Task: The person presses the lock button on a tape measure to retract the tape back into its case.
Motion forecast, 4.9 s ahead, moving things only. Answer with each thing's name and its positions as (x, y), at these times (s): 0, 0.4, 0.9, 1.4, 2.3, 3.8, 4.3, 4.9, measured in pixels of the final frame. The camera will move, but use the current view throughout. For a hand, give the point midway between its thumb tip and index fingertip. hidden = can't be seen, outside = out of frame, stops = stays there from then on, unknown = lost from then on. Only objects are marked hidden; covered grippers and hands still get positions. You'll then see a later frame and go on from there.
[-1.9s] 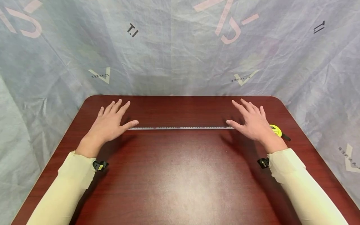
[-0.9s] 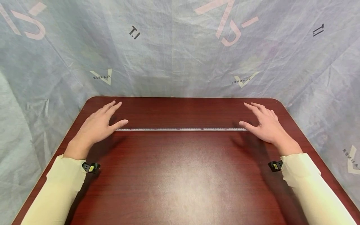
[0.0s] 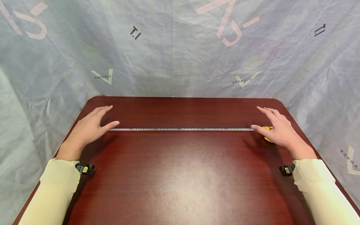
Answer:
left hand: (115, 115) (113, 117) (112, 119) (112, 122) (113, 124) (111, 127) stops
right hand: (257, 117) (261, 119) (263, 121) (264, 124) (264, 128) (266, 130) stops

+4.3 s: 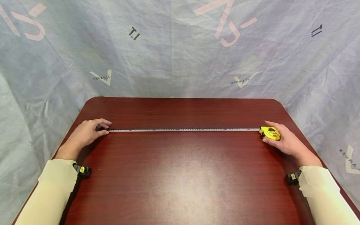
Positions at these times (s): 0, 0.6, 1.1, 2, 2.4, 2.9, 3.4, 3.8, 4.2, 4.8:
yellow tape measure: (271, 133) (270, 133) (271, 133) (273, 130) (273, 130) (274, 127) (276, 124) stops
left hand: (110, 128) (108, 129) (108, 129) (106, 126) (104, 124) (101, 122) (99, 118) (99, 117) (97, 117) (95, 117)
right hand: (266, 131) (265, 132) (265, 132) (267, 130) (268, 128) (268, 127) (270, 125) stops

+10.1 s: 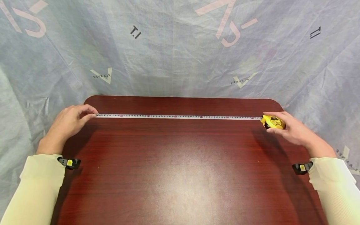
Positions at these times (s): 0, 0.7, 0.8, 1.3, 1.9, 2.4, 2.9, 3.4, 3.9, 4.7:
yellow tape measure: (273, 122) (271, 122) (270, 122) (268, 122) (264, 123) (262, 123) (260, 123) (258, 122) stops
left hand: (96, 115) (97, 115) (97, 115) (97, 115) (99, 116) (99, 116) (100, 117) (102, 117) stops
right hand: (268, 123) (266, 122) (265, 122) (262, 123) (259, 123) (257, 124) (255, 123) (254, 123) stops

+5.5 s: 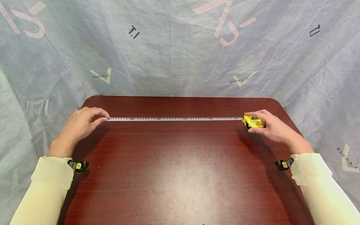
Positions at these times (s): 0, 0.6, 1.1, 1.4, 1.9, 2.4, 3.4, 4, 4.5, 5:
yellow tape measure: (254, 122) (252, 122) (249, 122) (249, 123) (248, 123) (247, 123) (244, 124) (241, 124) (239, 123) (237, 124)
left hand: (106, 119) (108, 120) (110, 120) (110, 119) (111, 120) (111, 120) (111, 120) stops
right hand: (248, 123) (246, 124) (244, 124) (243, 124) (242, 125) (240, 124) (239, 125) (236, 125) (235, 125) (233, 125)

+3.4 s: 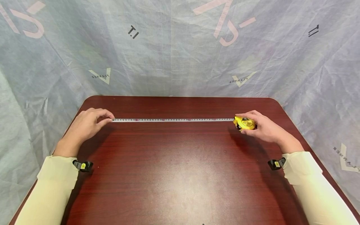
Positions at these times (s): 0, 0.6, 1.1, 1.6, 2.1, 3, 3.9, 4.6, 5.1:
yellow tape measure: (245, 124) (241, 124) (240, 123) (238, 123) (236, 123) (233, 123) (231, 123) (229, 123) (228, 123)
left hand: (112, 121) (113, 120) (113, 119) (114, 119) (116, 120) (118, 119) (121, 120) stops
right hand: (239, 125) (236, 125) (235, 124) (233, 125) (231, 125) (228, 124) (226, 125) (224, 124) (223, 124)

